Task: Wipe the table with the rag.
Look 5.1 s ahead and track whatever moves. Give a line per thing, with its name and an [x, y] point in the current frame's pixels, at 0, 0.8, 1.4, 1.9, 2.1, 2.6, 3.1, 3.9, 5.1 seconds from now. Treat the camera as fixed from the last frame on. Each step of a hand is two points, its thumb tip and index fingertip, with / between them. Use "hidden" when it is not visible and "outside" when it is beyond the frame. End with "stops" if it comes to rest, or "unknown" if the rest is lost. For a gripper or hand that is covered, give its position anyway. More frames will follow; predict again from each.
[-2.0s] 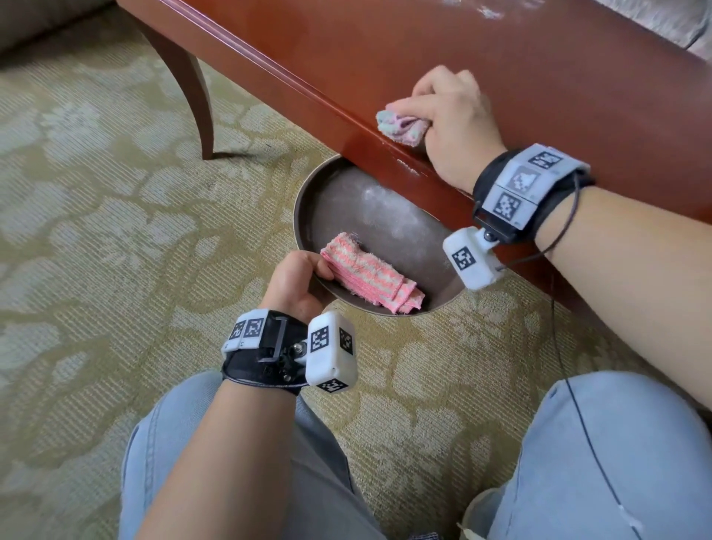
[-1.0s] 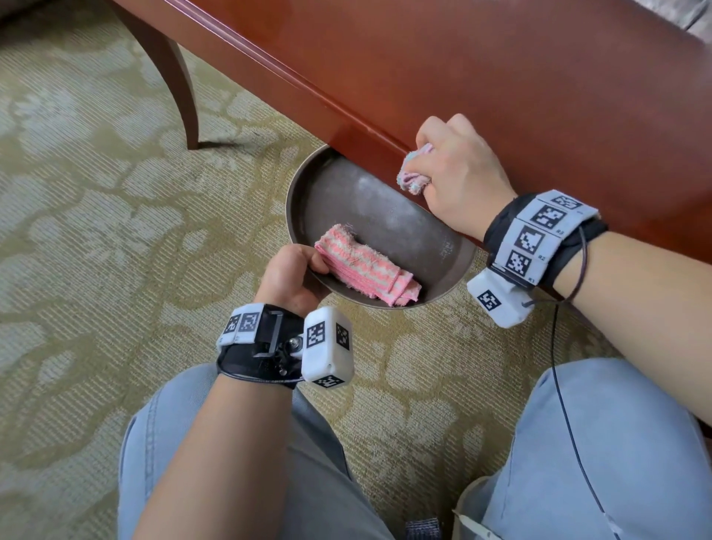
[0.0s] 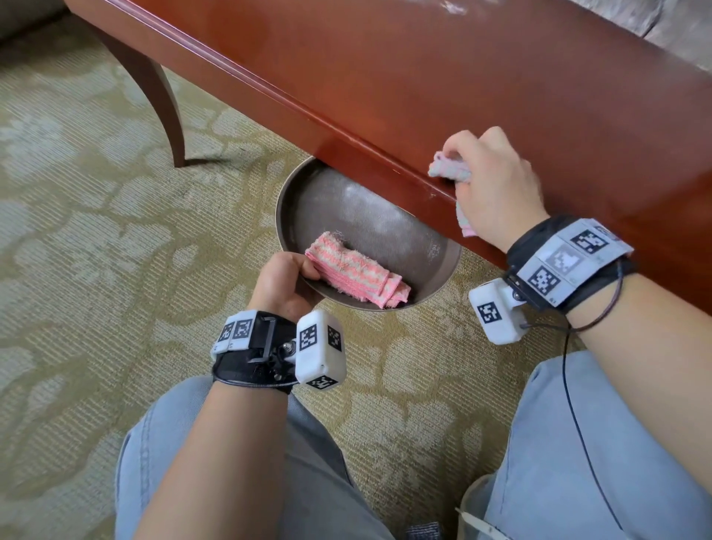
pink and grey rag: [451, 173] [438, 173] [370, 147] [411, 130] [388, 142] [358, 132] [386, 114] [324, 143] [375, 168]
round dark tray: [367, 228] [373, 225] [362, 226] [363, 226] [361, 225] [357, 222] [355, 224] [352, 223] [361, 222]
right hand: [470, 175]/[451, 159] [444, 209]/[433, 158] [379, 169]/[364, 141] [418, 147]/[399, 114] [399, 160]/[381, 123] [372, 146]/[357, 144] [408, 123]/[381, 117] [356, 136]/[334, 136] [411, 162]/[378, 153]

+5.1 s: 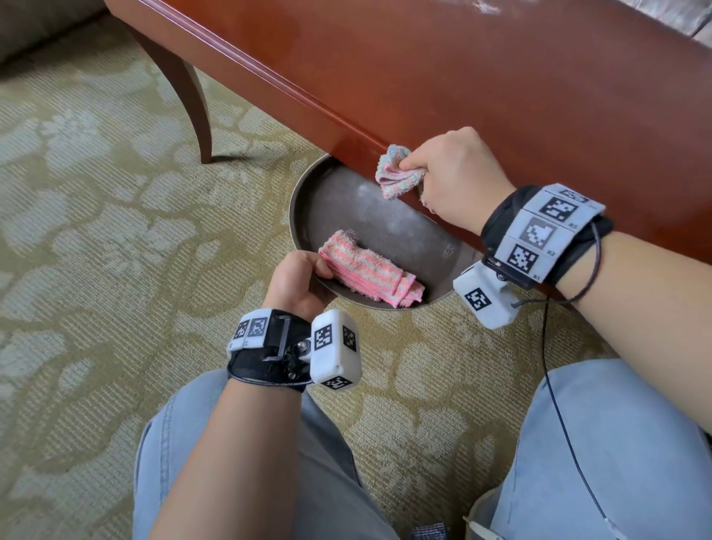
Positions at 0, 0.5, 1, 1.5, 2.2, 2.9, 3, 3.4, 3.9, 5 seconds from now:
pink and grey rag: [397, 173] [419, 160] [391, 172] [405, 120] [387, 176] [435, 168] [454, 154] [478, 152] [479, 171] [449, 107]
round dark tray: [380, 227] [382, 231] [380, 231] [379, 232] [382, 230] [407, 236] [413, 237] [402, 235] [406, 236] [379, 224]
folded pink striped cloth: [370, 269] [372, 274] [374, 273] [373, 274] [376, 271] [408, 280] [414, 280] [391, 274] [387, 270] [367, 261]
left hand: [325, 282]/[316, 266] [326, 285]/[321, 268] [329, 287]/[319, 268] [328, 287]/[320, 268] [331, 284]/[321, 265] [375, 300]/[370, 281] [379, 301]/[381, 282] [351, 288]/[348, 267] [346, 274]/[347, 252] [320, 264]/[319, 246]
right hand: [435, 168]/[401, 158] [458, 164]/[426, 139] [442, 171]/[405, 169] [442, 124]/[404, 99] [392, 157]/[396, 155] [467, 168]/[431, 157] [484, 159]/[451, 145] [503, 157]/[480, 134] [488, 191]/[491, 193] [446, 117]/[451, 83]

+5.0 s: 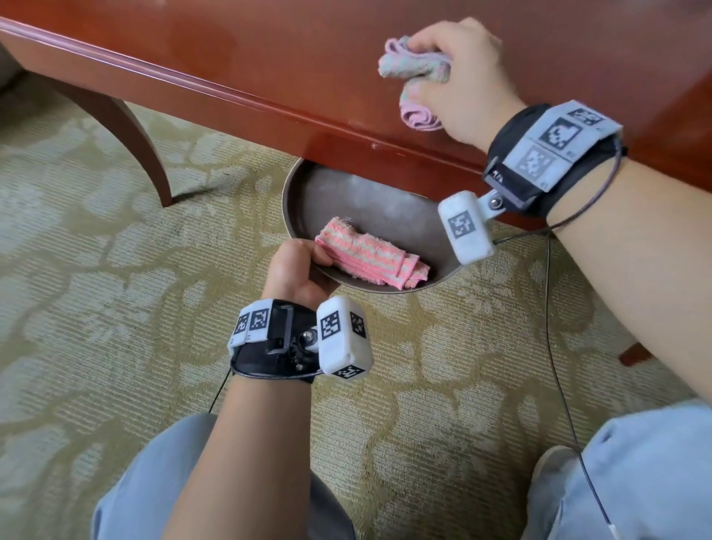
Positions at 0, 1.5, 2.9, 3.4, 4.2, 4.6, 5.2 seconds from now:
pink and grey rag: [414, 76] [401, 165] [435, 76] [381, 119] [421, 160] [401, 160] [330, 146]
round dark tray: [373, 214] [378, 221] [370, 209] [362, 210] [387, 220] [382, 223] [365, 221]
left hand: [324, 270]/[317, 253] [323, 282]/[305, 265] [320, 267]/[310, 249] [319, 265]/[305, 251] [336, 278]/[324, 262] [328, 279]/[314, 261] [314, 278]/[298, 261]
right hand: [415, 86]/[409, 51] [416, 156]/[395, 167] [441, 68]/[425, 75] [409, 119]/[386, 139] [436, 187]/[414, 150] [432, 174]/[405, 152] [351, 146]/[339, 133]

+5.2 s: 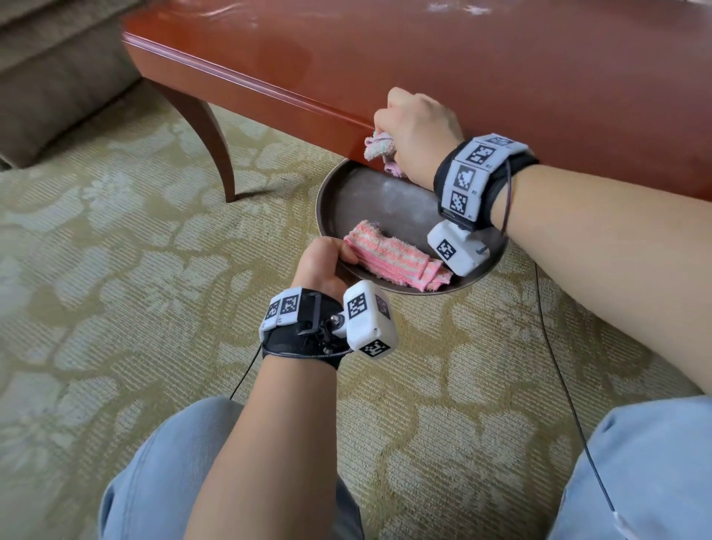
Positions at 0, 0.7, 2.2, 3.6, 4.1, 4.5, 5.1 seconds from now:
pink and grey rag: [382, 149] [379, 150] hidden hidden outside outside outside
round dark tray: [406, 219] [373, 224] hidden hidden outside outside outside
folded pink striped cloth: [395, 257] [366, 271] hidden hidden outside outside outside
left hand: [351, 267]/[339, 250] [327, 289]/[322, 270] unknown
right hand: [401, 150]/[391, 138] [389, 158]/[369, 138] unknown

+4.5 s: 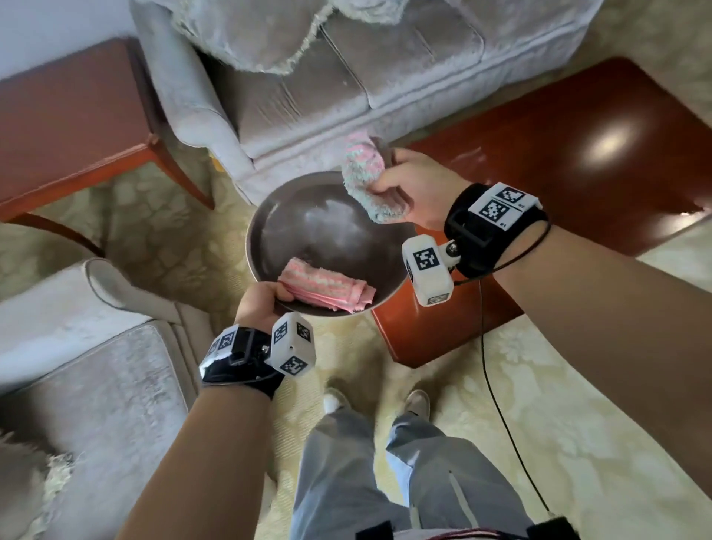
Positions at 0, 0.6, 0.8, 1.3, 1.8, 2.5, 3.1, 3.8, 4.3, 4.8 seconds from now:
pink and grey rag: [368, 178] [451, 207] [478, 234] [495, 247] [516, 243] [470, 245] [422, 248] [497, 223] [469, 219] [411, 236]
round dark tray: [330, 243] [371, 209] [382, 210] [419, 195] [423, 193] [404, 200] [396, 192] [414, 169] [401, 176] [365, 181]
folded pink striped cloth: [326, 286] [361, 241] [374, 241] [418, 221] [421, 219] [405, 225] [396, 220] [416, 195] [404, 202] [372, 204]
left hand: [296, 303]/[310, 286] [340, 248]/[334, 238] [355, 246]/[355, 237] [402, 229]/[407, 218] [408, 226]/[410, 216] [391, 233]/[393, 223] [385, 228]/[382, 219] [404, 205]/[404, 192] [392, 210]/[392, 200] [364, 215]/[362, 203]
right hand: [369, 193]/[369, 180] [453, 198]/[446, 201] [476, 226]/[476, 227] [492, 247]/[503, 240] [518, 250]/[522, 246] [470, 253]/[471, 244] [427, 253]/[424, 244] [499, 231]/[499, 221] [470, 227]/[467, 216] [419, 245]/[409, 233]

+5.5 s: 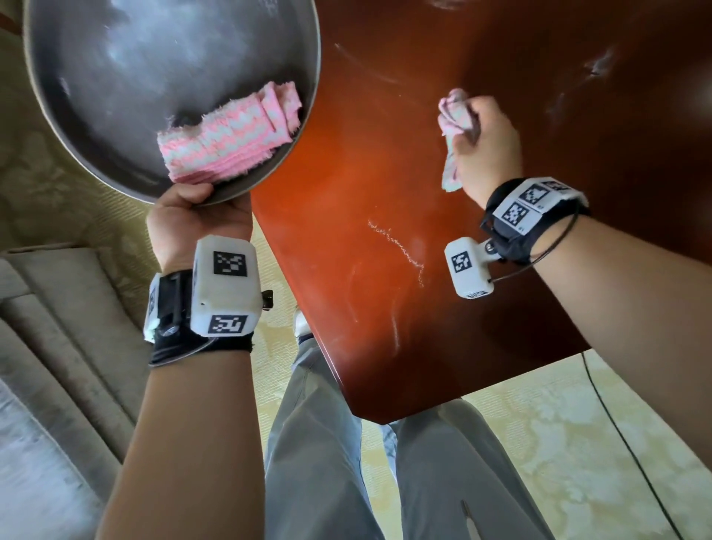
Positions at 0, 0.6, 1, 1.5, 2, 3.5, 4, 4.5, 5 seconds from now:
pink and grey rag: [456, 128] [402, 136] [357, 216] [430, 128] [393, 143] [544, 161] [426, 186] [400, 230] [395, 420]
round dark tray: [172, 69] [130, 78] [153, 88] [202, 80] [189, 92] outside outside [477, 84] [462, 317]
folded pink striped cloth: [229, 135] [190, 140] [206, 152] [246, 144] [231, 154] [428, 81] [355, 36] [408, 158] [395, 339]
left hand: [214, 190]/[209, 145] [178, 194]/[176, 148] [189, 204]/[189, 158] [224, 197]/[223, 152] [213, 202]/[213, 160] [381, 118]/[403, 64] [294, 48]/[328, 8] [352, 152]/[387, 127] [340, 335]/[385, 304]
right hand: [466, 131]/[460, 110] [425, 159]/[397, 125] [383, 225]/[354, 208] [456, 145]/[441, 125] [401, 160]/[398, 136] [540, 191]/[545, 157] [424, 210]/[434, 175] [384, 248]/[415, 222] [385, 423]/[408, 416]

